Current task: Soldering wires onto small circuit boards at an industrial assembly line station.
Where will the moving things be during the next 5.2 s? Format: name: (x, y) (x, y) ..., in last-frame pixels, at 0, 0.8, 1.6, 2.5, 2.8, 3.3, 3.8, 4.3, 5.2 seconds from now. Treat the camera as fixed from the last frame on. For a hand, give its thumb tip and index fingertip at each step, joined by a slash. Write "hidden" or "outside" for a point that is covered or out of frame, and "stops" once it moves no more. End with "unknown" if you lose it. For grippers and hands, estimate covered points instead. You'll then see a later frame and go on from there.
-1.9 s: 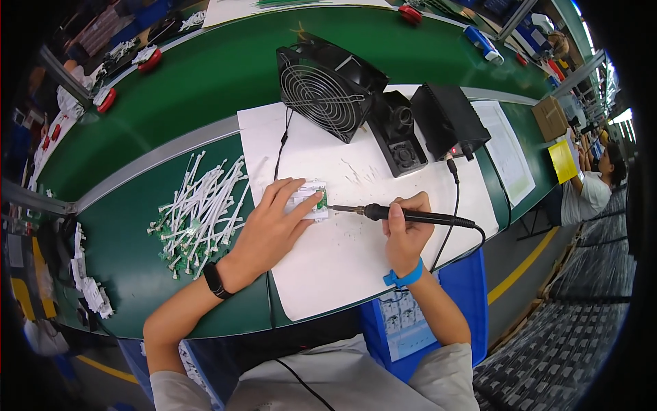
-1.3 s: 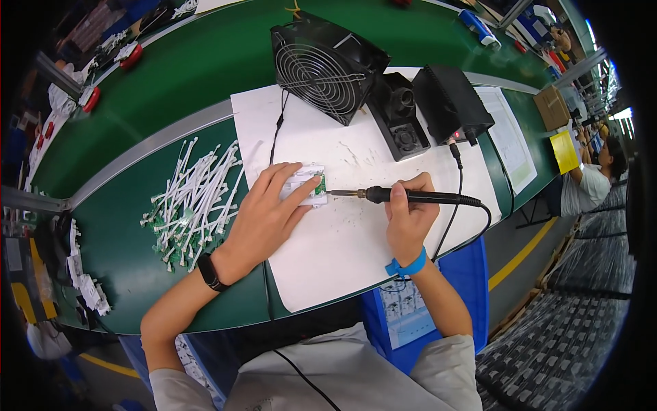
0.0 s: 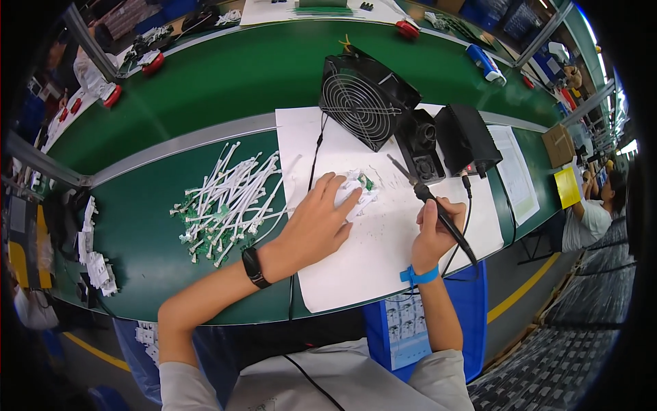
black soldering iron: (433, 206) (398, 207) (405, 205) (411, 209) (414, 207) (460, 185) (443, 142) (436, 144) (436, 144)
white plastic housing with wired circuit board: (356, 192) (348, 193) (346, 193) (347, 193) (348, 192) (344, 192) (338, 197) (122, 146) (67, 176)
left hand: (351, 223)/(356, 191) (359, 227)/(358, 200) (357, 227)/(356, 200) (355, 229)/(356, 200) (356, 229)/(356, 200) (356, 228)/(356, 200) (359, 228)/(358, 201) (243, 127)/(225, 95) (101, 213)/(93, 189)
right hand: (426, 200)/(436, 202) (403, 204)/(414, 211) (420, 200)/(426, 210) (428, 202)/(432, 216) (432, 200)/(436, 214) (481, 182)/(480, 197) (436, 128)/(439, 134) (447, 193)/(446, 200) (195, 203)/(186, 192)

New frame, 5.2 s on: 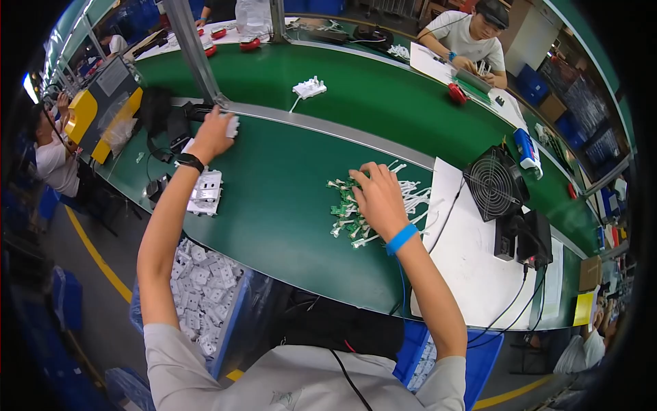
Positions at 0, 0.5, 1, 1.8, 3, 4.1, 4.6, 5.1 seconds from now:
black soldering iron: (530, 232) (530, 232) (530, 232) (530, 232) (530, 232) (530, 232) (528, 235) (542, 269)
white plastic housing: (231, 126) (356, 202) (344, 164) (373, 246) (412, 232) (439, 218) (451, 258) (461, 248)
small green circuit board with white cable: hidden hidden (444, 170) (384, 227) (428, 212) (442, 213) (456, 258) (468, 247)
left hand: (226, 138)/(231, 113) (332, 213)/(358, 213) (345, 182)/(360, 145) (405, 203)/(373, 252) (437, 204)/(403, 220) (443, 214)/(435, 211) (456, 260)/(449, 245) (457, 262)/(468, 234)
right hand: (357, 189)/(354, 177) (366, 188)/(365, 181) (442, 178)/(445, 167) (401, 239)/(397, 229) (435, 213)/(438, 215) (482, 247)/(489, 240) (518, 224)/(520, 228) (542, 257)/(538, 261)

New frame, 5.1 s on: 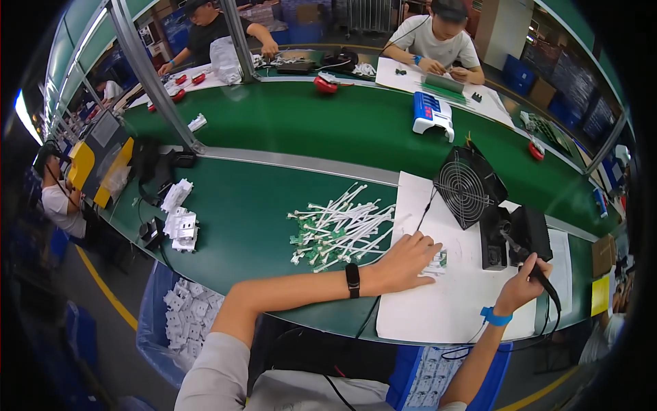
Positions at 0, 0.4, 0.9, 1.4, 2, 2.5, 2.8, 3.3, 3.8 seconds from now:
black soldering iron: (534, 267) (493, 271) (481, 270) (478, 270) (484, 277) (481, 280) (481, 278) (487, 278) (482, 281)
left hand: (432, 275)/(440, 244) (410, 269)/(425, 253) (410, 270)/(428, 258) (408, 269)/(428, 258) (407, 269)/(430, 256) (407, 269)/(431, 256) (406, 268)/(430, 256) (398, 270)/(422, 259) (430, 281)/(438, 260)
right hand: (533, 254)/(531, 259) (491, 262)/(491, 269) (476, 265)/(479, 272) (476, 265)/(479, 273) (482, 273)/(484, 281) (470, 275)/(475, 283) (466, 275)/(472, 282) (474, 273)/(480, 280) (474, 275)/(481, 281)

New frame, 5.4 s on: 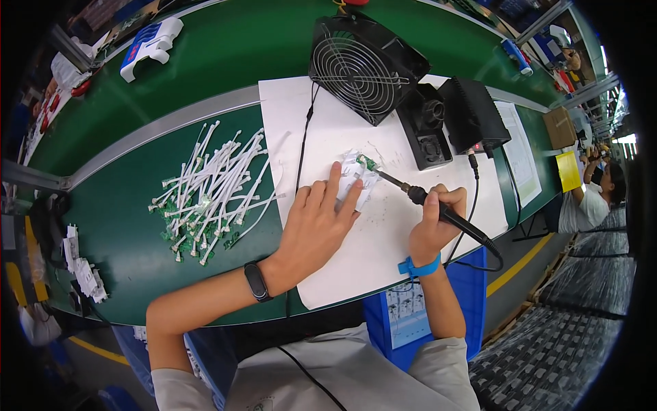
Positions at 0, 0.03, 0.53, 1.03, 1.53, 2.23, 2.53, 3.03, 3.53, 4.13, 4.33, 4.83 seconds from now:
black soldering iron: (430, 202) (429, 202) (416, 197) (431, 202) (489, 154) (441, 112) (448, 117) (458, 120) (456, 112) (454, 121) (448, 120) (459, 125)
white plastic housing: (357, 178) (357, 178) (352, 174) (355, 175) (345, 176) (334, 194) (338, 201) (337, 198) (339, 199) stops
left hand: (347, 215)/(356, 182) (347, 215)/(356, 183) (346, 216)/(356, 183) (346, 216)/(356, 183) (347, 213)/(352, 180) (356, 202)/(358, 173) stops
right hand: (429, 188)/(436, 201) (429, 188)/(436, 201) (425, 188)/(432, 203) (436, 195)/(442, 206) (488, 143)/(485, 154) (440, 105)/(439, 104) (439, 106)/(439, 102) (459, 121)/(467, 110) (464, 107)/(459, 106) (456, 120)/(458, 107) (450, 137)/(464, 122) (430, 148)/(439, 170)

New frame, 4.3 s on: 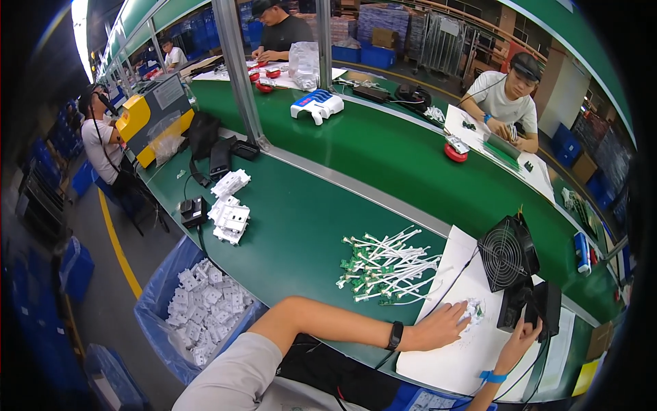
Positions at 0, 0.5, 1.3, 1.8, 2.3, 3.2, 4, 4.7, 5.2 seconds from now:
white plastic housing: (471, 314) (473, 314) (390, 175) (304, 124) stops
white plastic housing: (233, 219) (233, 219) (233, 219) (233, 219) (233, 219) (242, 218) (341, 262) (361, 286) (421, 240)
small green circuit board with white cable: hidden hidden hidden hidden hidden hidden (387, 254) (387, 275) (434, 254)
left hand: (455, 336)/(467, 315) (455, 334)/(467, 314) (388, 186)/(376, 157) (366, 180)/(360, 158) (350, 197)/(341, 171) (240, 233)/(250, 193) (346, 217)/(377, 246) (384, 287)/(384, 286) (430, 241)/(420, 235)
right hand: (524, 319)/(537, 313) (509, 322)/(506, 338) (503, 323)/(502, 339) (503, 324)/(502, 340) (501, 320)/(501, 336) (405, 267)/(408, 258) (397, 262)/(401, 258) (388, 278)/(396, 277) (430, 268)/(439, 251)

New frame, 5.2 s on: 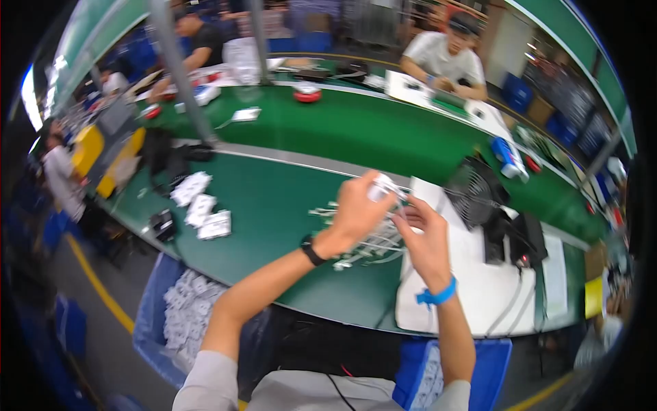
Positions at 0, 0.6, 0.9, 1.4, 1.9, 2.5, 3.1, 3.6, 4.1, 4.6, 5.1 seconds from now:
black soldering iron: (516, 236) (516, 236) (518, 235) (514, 235) (523, 238) (487, 264) (484, 260) (486, 254) (485, 266) stops
white plastic housing: (381, 191) (423, 237) (439, 266) (441, 264) (443, 261) (436, 254) (436, 253) stops
small green circuit board with white cable: (398, 202) (430, 231) (446, 265) (448, 261) (447, 262) (439, 259) stops
left hand: (390, 191)/(380, 188) (430, 238)/(427, 226) (442, 269)/(443, 251) (447, 266)/(444, 250) (444, 264)/(443, 244) (418, 271)/(438, 255) (419, 271)/(437, 258) (419, 270)/(438, 255) (416, 268)/(439, 254) (414, 266)/(437, 254) (410, 268)/(434, 252)
right hand: (398, 217)/(402, 199) (464, 249)/(460, 247) (505, 227)/(511, 229) (507, 225)/(508, 228) (524, 226)/(524, 229) (484, 261)/(486, 266) (480, 258)/(482, 265) (484, 251)/(483, 260) (482, 265)/(484, 272) (474, 264)/(477, 273) (474, 262)/(475, 271)

